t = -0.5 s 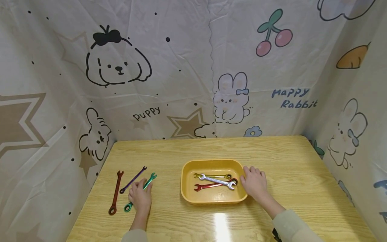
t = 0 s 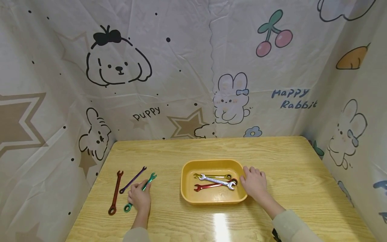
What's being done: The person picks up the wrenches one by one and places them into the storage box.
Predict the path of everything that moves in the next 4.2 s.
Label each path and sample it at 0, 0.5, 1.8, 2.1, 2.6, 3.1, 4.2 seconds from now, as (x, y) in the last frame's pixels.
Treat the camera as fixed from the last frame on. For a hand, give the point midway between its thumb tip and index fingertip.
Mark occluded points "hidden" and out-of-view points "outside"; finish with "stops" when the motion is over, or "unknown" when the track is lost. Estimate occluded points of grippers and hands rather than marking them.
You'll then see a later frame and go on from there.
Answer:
green wrench: (140, 192) (140, 192) (142, 193) (143, 193) (146, 191) (150, 186) (170, 180)
left hand: (150, 180) (150, 180) (151, 180) (152, 180) (156, 178) (160, 174) (180, 170)

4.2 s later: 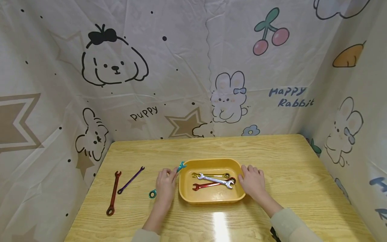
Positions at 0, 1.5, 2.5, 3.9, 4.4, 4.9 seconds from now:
green wrench: (167, 179) (196, 180) (206, 184) stops
left hand: (178, 169) (207, 173) (216, 183) (216, 189) stops

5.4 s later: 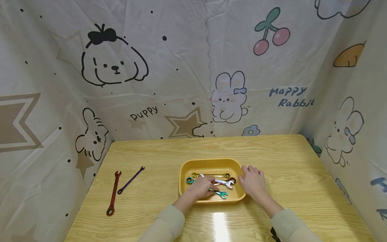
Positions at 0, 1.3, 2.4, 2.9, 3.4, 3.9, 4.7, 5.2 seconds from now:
left hand: (217, 191) (208, 179) (178, 164) (163, 164) (152, 166) (144, 167) (141, 169) (141, 171)

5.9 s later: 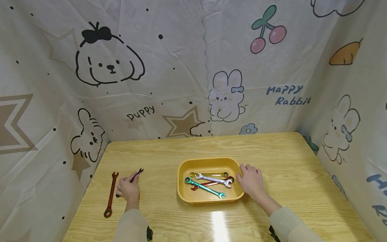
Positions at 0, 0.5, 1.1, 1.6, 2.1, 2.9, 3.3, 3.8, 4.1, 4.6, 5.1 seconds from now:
purple wrench: (129, 183) (130, 184) (131, 183) (132, 182) (133, 183) (141, 179) (145, 175) (152, 171) (158, 170) (168, 170) (178, 170)
left hand: (139, 173) (139, 172) (140, 173) (141, 173) (143, 173) (151, 170) (155, 167) (162, 164) (168, 164) (178, 164) (188, 166)

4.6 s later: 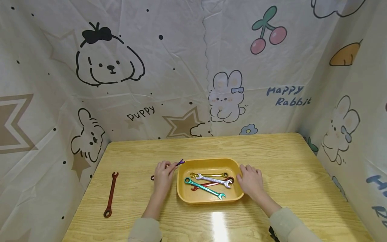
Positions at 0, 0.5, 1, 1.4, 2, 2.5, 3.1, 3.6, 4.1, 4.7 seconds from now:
purple wrench: (167, 170) (178, 171) (186, 174) (192, 176) (198, 179) (201, 183) (204, 185) (204, 187) stops
left hand: (178, 164) (188, 166) (197, 169) (203, 172) (208, 176) (211, 179) (214, 183) (214, 186) stops

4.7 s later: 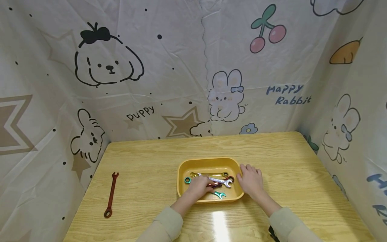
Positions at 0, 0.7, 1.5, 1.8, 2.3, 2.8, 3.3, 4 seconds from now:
purple wrench: (204, 189) (205, 191) (206, 198) stops
left hand: (214, 187) (214, 187) (210, 179) (204, 172) (191, 166) (175, 163) (161, 164) (138, 169)

